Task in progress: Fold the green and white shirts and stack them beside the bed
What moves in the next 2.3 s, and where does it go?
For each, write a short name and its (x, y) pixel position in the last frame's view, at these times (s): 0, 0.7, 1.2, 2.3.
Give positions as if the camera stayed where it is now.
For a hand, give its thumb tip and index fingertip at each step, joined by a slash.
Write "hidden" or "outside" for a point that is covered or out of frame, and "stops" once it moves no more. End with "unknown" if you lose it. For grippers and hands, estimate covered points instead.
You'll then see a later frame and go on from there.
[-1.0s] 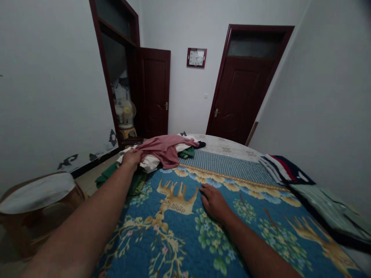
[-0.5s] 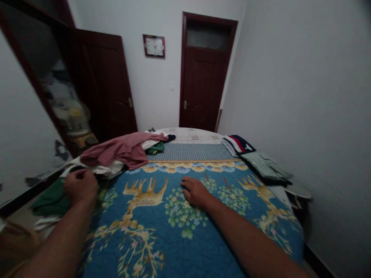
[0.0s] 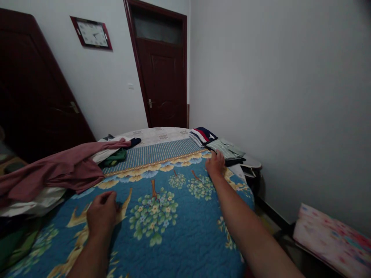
light green striped shirt: (226, 149) (226, 148) (215, 155) (208, 154)
left hand: (117, 191)/(115, 193) (122, 192)/(121, 194) (124, 191)/(124, 192) (129, 191)/(130, 194)
right hand: (211, 159)/(212, 151) (225, 158)/(226, 156) (205, 165)/(206, 162) (212, 155)/(210, 151)

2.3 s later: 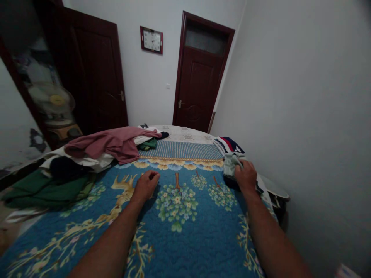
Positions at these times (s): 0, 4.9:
light green striped shirt: (233, 164) (172, 186)
left hand: (160, 174)/(159, 177) (123, 177)/(122, 168)

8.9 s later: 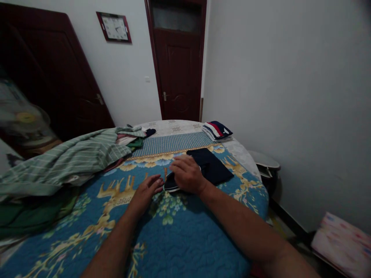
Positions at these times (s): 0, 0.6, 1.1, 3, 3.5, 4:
navy shirt with white trim: (203, 168) (194, 172) (191, 173) (177, 174) (176, 174) (174, 178)
left hand: (162, 179)/(162, 176) (170, 175)/(171, 176) (164, 182)/(167, 176) (151, 176)/(150, 171) (145, 175)/(144, 170) unknown
right hand: (174, 172)/(168, 169) (176, 183)/(170, 181) (186, 176)/(180, 174) (197, 159)/(198, 156) unknown

